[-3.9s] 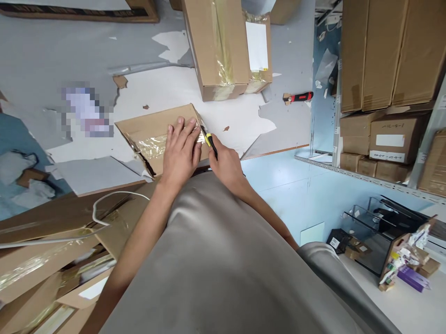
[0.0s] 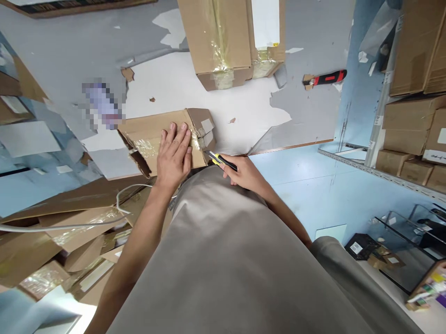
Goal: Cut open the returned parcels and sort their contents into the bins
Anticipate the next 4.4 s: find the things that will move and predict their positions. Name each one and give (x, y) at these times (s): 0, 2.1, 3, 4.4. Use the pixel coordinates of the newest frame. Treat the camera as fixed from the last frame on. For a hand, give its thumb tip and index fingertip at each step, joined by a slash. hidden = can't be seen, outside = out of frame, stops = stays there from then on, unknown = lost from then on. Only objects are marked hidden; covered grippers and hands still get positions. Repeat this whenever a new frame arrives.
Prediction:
cardboard parcel with tape and label: (166, 141) (130, 148) (157, 135) (181, 143)
yellow and black utility knife: (222, 161) (256, 132) stops
left hand: (191, 149)/(192, 129) (143, 149)/(122, 121) (156, 145)/(167, 149) (197, 151)/(202, 150)
right hand: (220, 164)/(212, 158) (217, 123)/(216, 128) (220, 82)/(226, 91) (207, 125)/(220, 98)

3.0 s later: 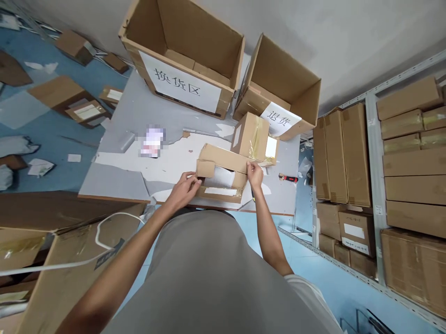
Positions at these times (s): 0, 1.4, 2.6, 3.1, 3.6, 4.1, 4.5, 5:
cardboard parcel with tape and label: (222, 175) (224, 184) (222, 186) (222, 186) (222, 186) (224, 183) (221, 188) (221, 185)
white foam wrapping sheet: (222, 178) (222, 178) (228, 181) (244, 163) (234, 135) (235, 141) stops
left hand: (200, 181)/(198, 186) (217, 195)/(219, 195) (215, 191)/(220, 176) (224, 163)/(216, 153) (217, 129)/(217, 120) (217, 182)/(220, 179) (214, 192)/(214, 188) (212, 181)/(209, 178)
right hand: (248, 162)/(247, 167) (227, 180)/(239, 169) (228, 192)/(223, 192) (233, 171)/(235, 154) (228, 143)/(226, 137) (242, 186)/(240, 185) (230, 210)/(235, 186) (228, 211)/(231, 184)

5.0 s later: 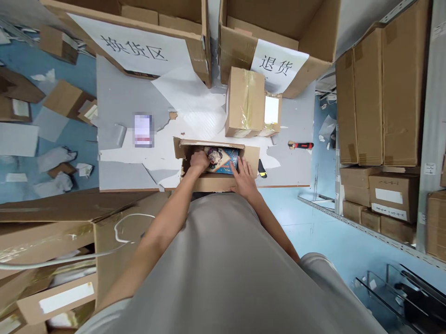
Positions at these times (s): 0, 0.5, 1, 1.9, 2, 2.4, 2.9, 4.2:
cardboard parcel with tape and label: (216, 165) (217, 167) (218, 165) (190, 155) stops
blue children's book: (222, 160) (221, 161) (220, 158) (241, 130) (239, 132) (224, 144) (220, 135) (226, 139)
left hand: (211, 161)/(207, 159) (220, 158)/(212, 159) (216, 163)/(213, 161) (201, 167)/(189, 167) (197, 160)/(189, 150) (208, 162)/(213, 151) (219, 160)/(215, 149) (230, 169)/(225, 145)
right hand: (230, 190)/(229, 162) (230, 188)/(231, 161) (228, 188)/(230, 161) (269, 124)/(281, 106) (266, 123)/(276, 105) (247, 130)/(252, 115) (204, 155)/(225, 129) (230, 146)/(227, 140)

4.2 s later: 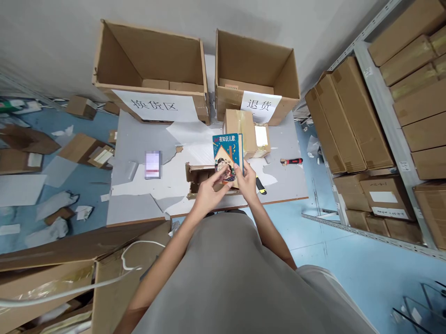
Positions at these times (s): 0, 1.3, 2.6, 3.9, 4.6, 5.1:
white foam wrapping sheet: (192, 141) (192, 141) (192, 141) (197, 141) (194, 136) (175, 179)
blue children's book: (228, 160) (221, 175) (231, 178) (229, 83) stops
left hand: (234, 182)/(228, 165) (209, 175)/(204, 166) (216, 172)/(217, 166) (200, 154)/(196, 144) (184, 136)/(184, 138) (180, 165)/(183, 167)
right hand: (232, 163)/(229, 160) (235, 174)/(233, 168) (246, 178)/(246, 163) (211, 154)/(213, 153) (207, 153)/(217, 140) (198, 182)/(213, 155)

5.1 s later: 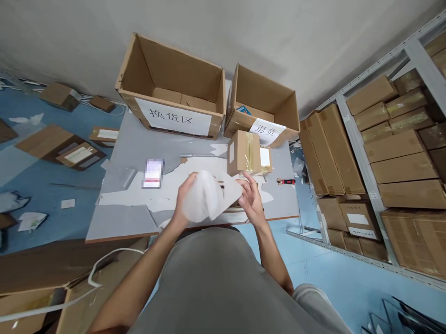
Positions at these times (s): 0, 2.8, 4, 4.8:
cardboard parcel with tape and label: (244, 153) (244, 153) (244, 153) (215, 184)

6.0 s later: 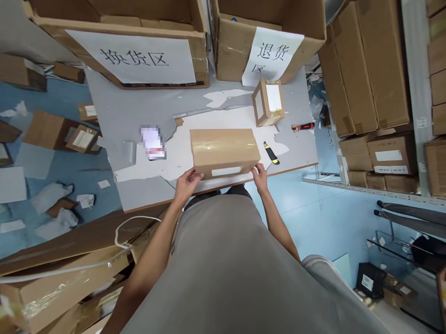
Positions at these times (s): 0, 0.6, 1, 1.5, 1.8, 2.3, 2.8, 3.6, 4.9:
yellow and black utility knife: (271, 154) (271, 154) (271, 154) (271, 154) (271, 154) (271, 154) (271, 154) (271, 154) (263, 138)
cardboard parcel with tape and label: (224, 153) (226, 160) (230, 155) (238, 153) (255, 155) (227, 156) (210, 158) (226, 160) (229, 157)
small cardboard parcel with white label: (268, 102) (268, 102) (268, 102) (268, 102) (268, 102) (268, 102) (268, 102) (270, 100) (251, 96)
left hand: (203, 174)/(199, 168) (201, 180)/(201, 175) (202, 165)/(198, 160) (220, 163)/(211, 158) (263, 167)/(259, 155) (199, 163)/(197, 167) (173, 171)/(176, 177) (255, 128)/(250, 112) (208, 165)/(203, 157)
right hand: (251, 167)/(250, 164) (248, 176)/(248, 175) (256, 154)/(255, 153) (263, 149)/(260, 153) (279, 147)/(273, 155) (251, 153)/(248, 151) (212, 165)/(212, 159) (260, 115)/(278, 106) (260, 141)/(256, 140)

